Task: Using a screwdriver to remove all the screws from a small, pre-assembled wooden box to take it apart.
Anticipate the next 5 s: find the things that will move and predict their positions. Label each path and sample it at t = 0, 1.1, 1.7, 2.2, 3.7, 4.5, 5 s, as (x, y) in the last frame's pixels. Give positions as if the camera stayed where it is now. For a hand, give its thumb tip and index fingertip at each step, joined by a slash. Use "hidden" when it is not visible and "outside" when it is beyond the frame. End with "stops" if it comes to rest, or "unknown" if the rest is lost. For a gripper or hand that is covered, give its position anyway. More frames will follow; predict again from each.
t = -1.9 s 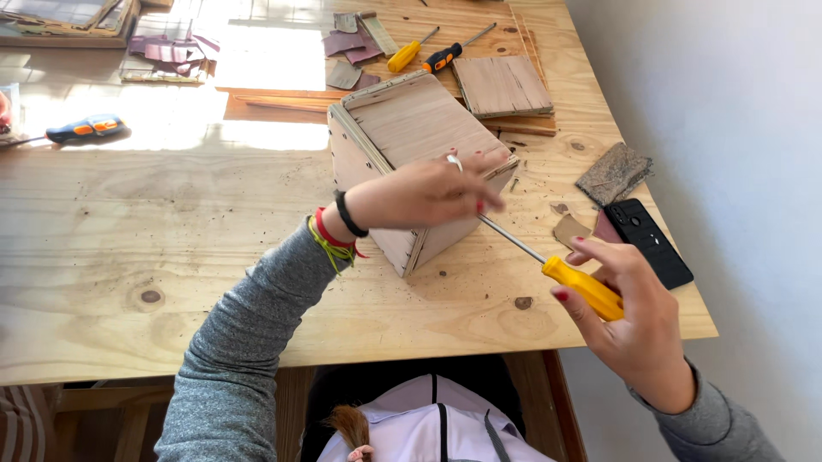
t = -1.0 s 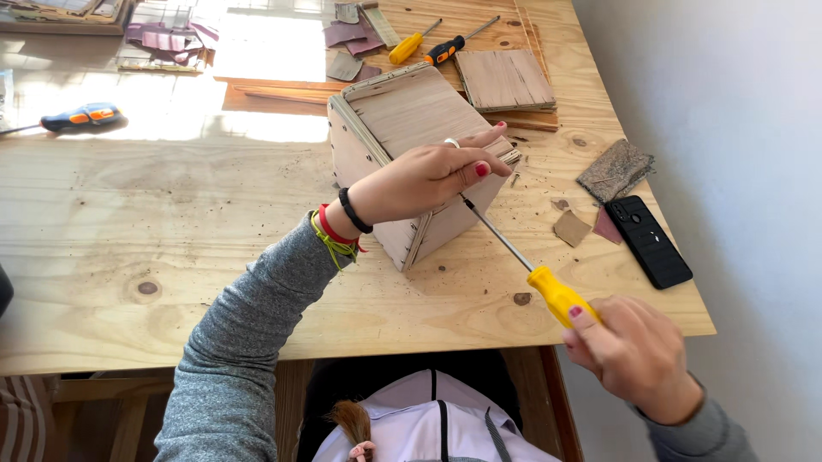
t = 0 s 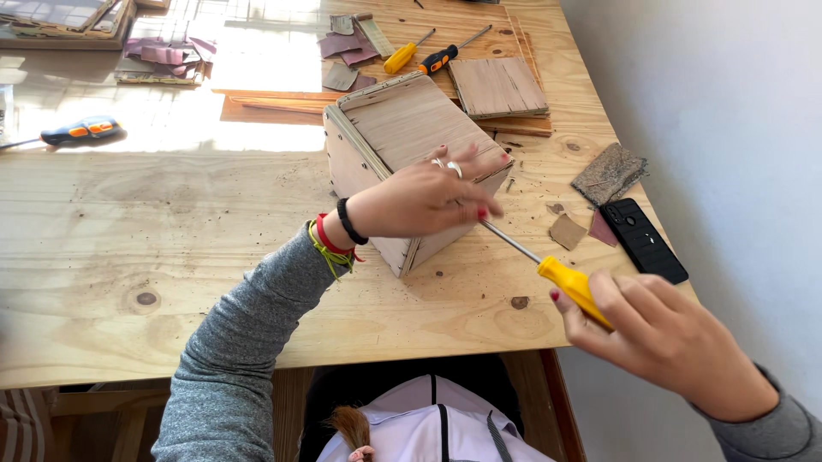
long yellow-handled screwdriver: (552, 268) (550, 272) (554, 273) (579, 266) (563, 214) (562, 274) (534, 271)
left hand: (482, 212)/(499, 217) (479, 228)/(474, 222) (476, 225)/(472, 225) (482, 228)/(495, 210) (483, 184)/(506, 162) (457, 165)/(426, 184) (456, 167)/(428, 181)
right hand: (591, 298)/(568, 302) (583, 329)/(607, 297) (591, 321)/(607, 299) (637, 307)/(683, 315) (527, 205)/(541, 193) (621, 289)/(633, 297) (593, 293)/(601, 300)

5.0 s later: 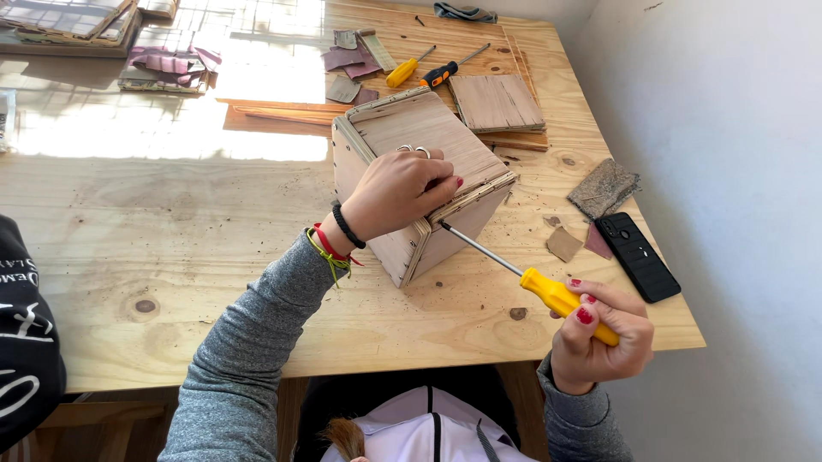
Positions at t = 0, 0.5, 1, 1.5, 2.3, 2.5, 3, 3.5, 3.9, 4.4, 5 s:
long yellow-handled screwdriver: (534, 281) (520, 292) (537, 277) (528, 281) (525, 281) (538, 255) (527, 272) (515, 293) (516, 287) (523, 283) (519, 278)
left hand: (458, 179)/(430, 192) (460, 182)/(435, 192) (465, 187)/(436, 191) (469, 244)/(462, 241) (460, 234)/(455, 241) (459, 229)/(455, 237) (455, 231)/(450, 238) (457, 237)/(457, 241) (458, 234)/(457, 236) stops
right hand: (592, 303)/(600, 310) (554, 336)/(566, 310) (573, 307)/(548, 306) (622, 326)/(601, 339) (622, 322)/(597, 338) (679, 270)/(616, 290) (687, 318)/(611, 333) (556, 408)/(585, 376) (573, 395)/(589, 367) (578, 371)/(590, 349) (593, 361)/(588, 350)

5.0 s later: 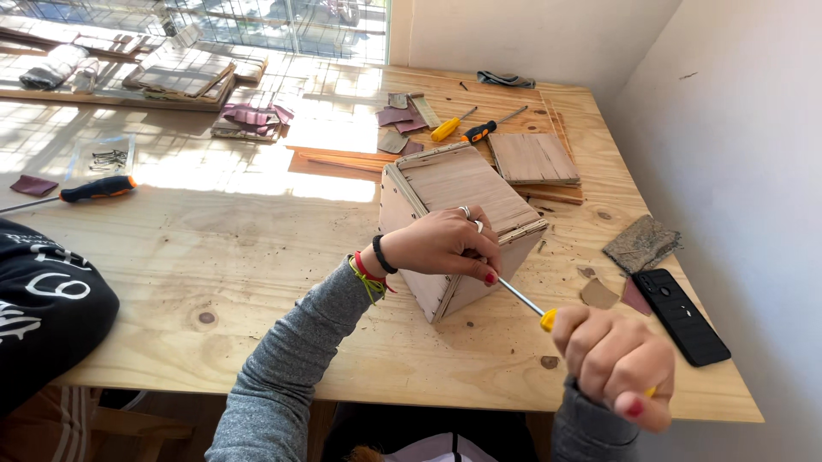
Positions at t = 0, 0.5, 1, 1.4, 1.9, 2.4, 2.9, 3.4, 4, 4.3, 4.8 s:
long yellow-handled screwdriver: (550, 320) (571, 303) (571, 307) (574, 309) (563, 324) (575, 320) (575, 317) (574, 331) (576, 327) (580, 322) (581, 318)
left hand: (496, 280)/(490, 279) (497, 273)/(499, 275) (494, 275)/(495, 274) (493, 205)/(513, 207) (500, 217)/(514, 217) (494, 219)/(515, 228) (504, 265)/(498, 269) (504, 283)/(497, 283) (499, 278)/(500, 283) (498, 248)/(515, 269) (501, 271)/(488, 281)
right hand: (620, 404)/(618, 397) (722, 352)/(666, 341) (735, 363)/(666, 356) (734, 377)/(674, 360) (680, 374)/(629, 395) (636, 344)/(636, 346) (597, 361)/(624, 350) (626, 370)/(637, 354) (622, 366)/(628, 339) (615, 350)/(609, 338) (610, 400)/(644, 322)

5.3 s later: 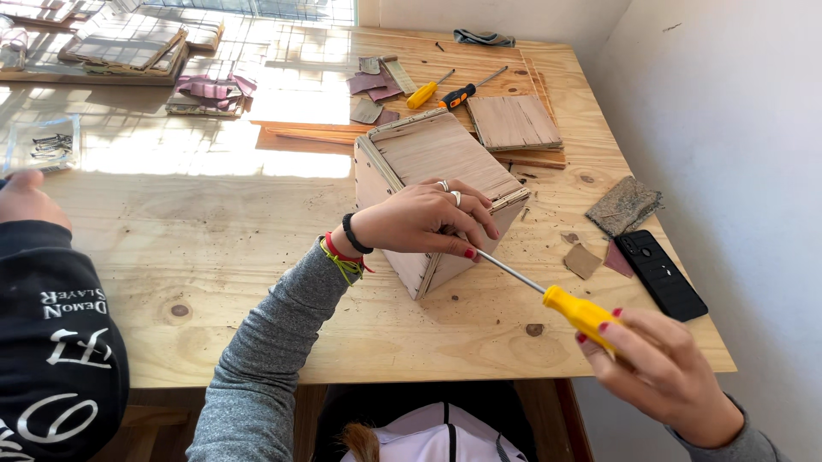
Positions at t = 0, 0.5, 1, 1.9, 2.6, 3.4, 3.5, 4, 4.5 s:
long yellow-handled screwdriver: (557, 299) (562, 292) (549, 310) (496, 249) (484, 263) (513, 256) (487, 259) (509, 264) (498, 248)
left hand: (476, 256)/(479, 255) (478, 253)/(477, 257) (475, 211)/(492, 233) (477, 197)/(500, 204) (476, 213)/(492, 217) (474, 213)/(494, 215) (473, 214)/(494, 216) (473, 211)/(494, 213) (477, 212)/(491, 209)
right hand: (593, 330)/(585, 342) (608, 318)/(604, 293) (578, 354)/(576, 358) (467, 241)/(477, 252) (463, 256)/(470, 248) (466, 259)/(473, 260) (462, 246)/(472, 239) (472, 251)/(477, 244) (463, 253)/(478, 242)

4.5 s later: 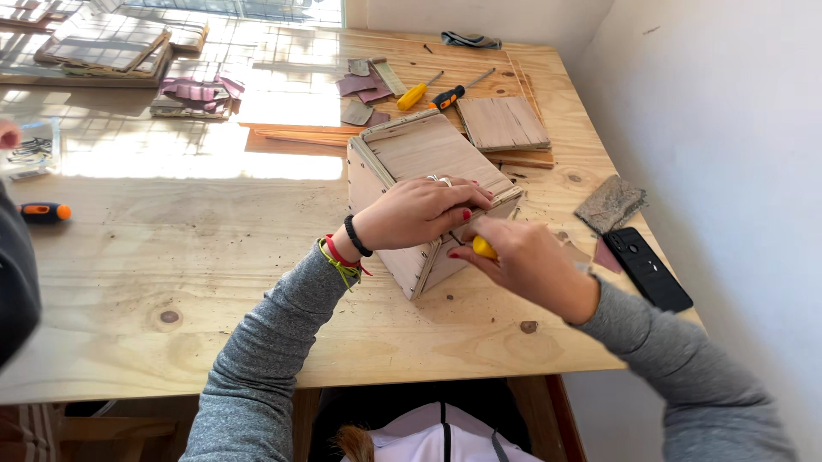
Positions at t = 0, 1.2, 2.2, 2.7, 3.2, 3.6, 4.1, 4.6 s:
long yellow-handled screwdriver: (491, 248) (532, 233) (512, 247) (545, 249) (545, 279) (573, 294) (611, 116) (584, 111)
small plywood box: (429, 196) (432, 195) (437, 200) (452, 197) (435, 195) (449, 219) (466, 223) (464, 224)
left hand: (469, 213)/(483, 210) (476, 233)/(479, 212) (383, 189)/(374, 111) (368, 146)/(388, 159) (411, 157)/(389, 151) (447, 174)/(404, 158) (487, 275)/(502, 216) (505, 266)/(516, 239)
right hand: (456, 253)/(470, 242) (498, 220)/(497, 198) (487, 247)/(491, 246) (510, 188)/(510, 200) (521, 208)/(508, 221) (525, 253)/(516, 259) (690, 18)/(674, 67) (640, 20)/(635, 63)

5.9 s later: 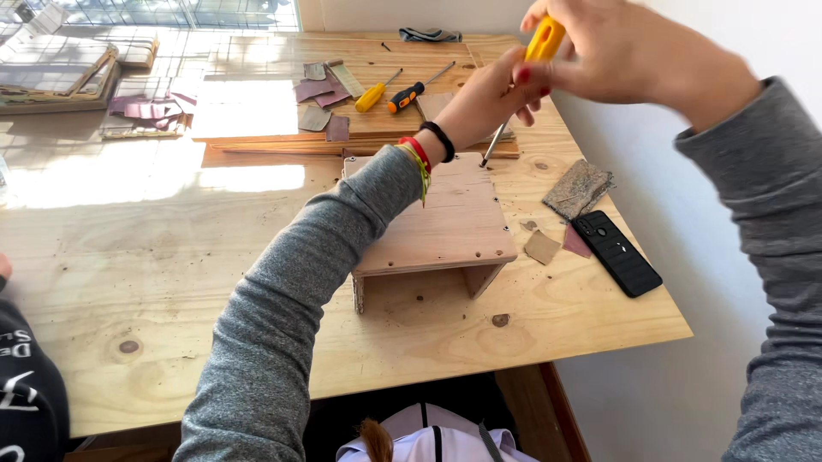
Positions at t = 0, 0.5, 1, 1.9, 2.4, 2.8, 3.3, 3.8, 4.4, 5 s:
long yellow-handled screwdriver: (529, 71) (529, 81) (528, 80) (483, 64) (542, 114) (535, 108) (536, 110) (533, 108) (537, 123) (534, 121)
small dark screw: (483, 164) hidden hidden (497, 152) hidden hidden hidden hidden hidden hidden
left hand: (548, 83)/(549, 62) (546, 104)/(551, 82) (528, 94)/(543, 68) (502, 80)/(490, 47) (551, 130)/(560, 78) (548, 127)/(554, 86) (550, 127)/(552, 96) (547, 128)/(546, 99) (544, 143)/(557, 131) (526, 133)/(546, 141)

